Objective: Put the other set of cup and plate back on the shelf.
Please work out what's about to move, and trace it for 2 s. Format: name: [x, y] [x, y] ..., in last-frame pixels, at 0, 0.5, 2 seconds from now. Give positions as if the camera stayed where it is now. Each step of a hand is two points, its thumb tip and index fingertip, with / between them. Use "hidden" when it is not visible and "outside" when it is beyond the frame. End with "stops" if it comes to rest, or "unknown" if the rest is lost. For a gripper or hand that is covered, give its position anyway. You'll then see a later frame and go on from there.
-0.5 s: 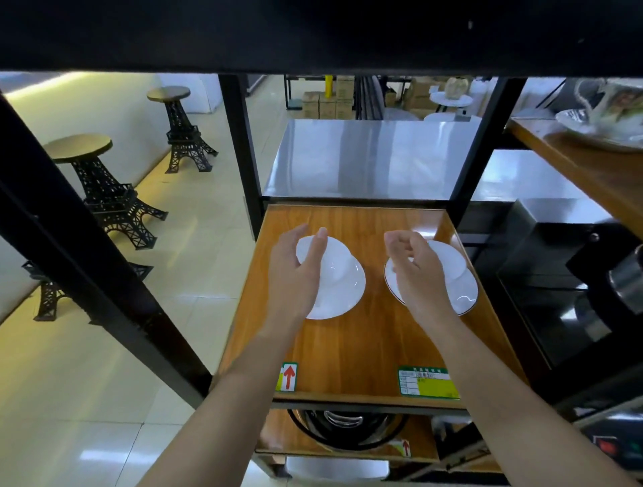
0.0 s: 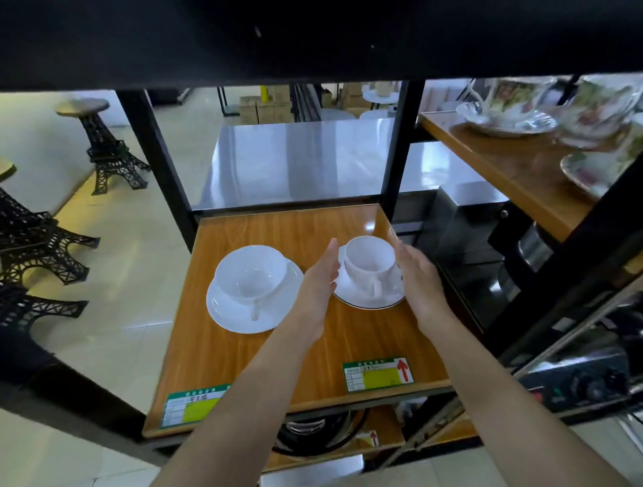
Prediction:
left hand: [339, 241]/[341, 249] [345, 250]/[344, 250] [351, 296]/[340, 299]
right hand: [396, 239]/[395, 237] [403, 242]/[395, 244] [405, 278]/[409, 273]

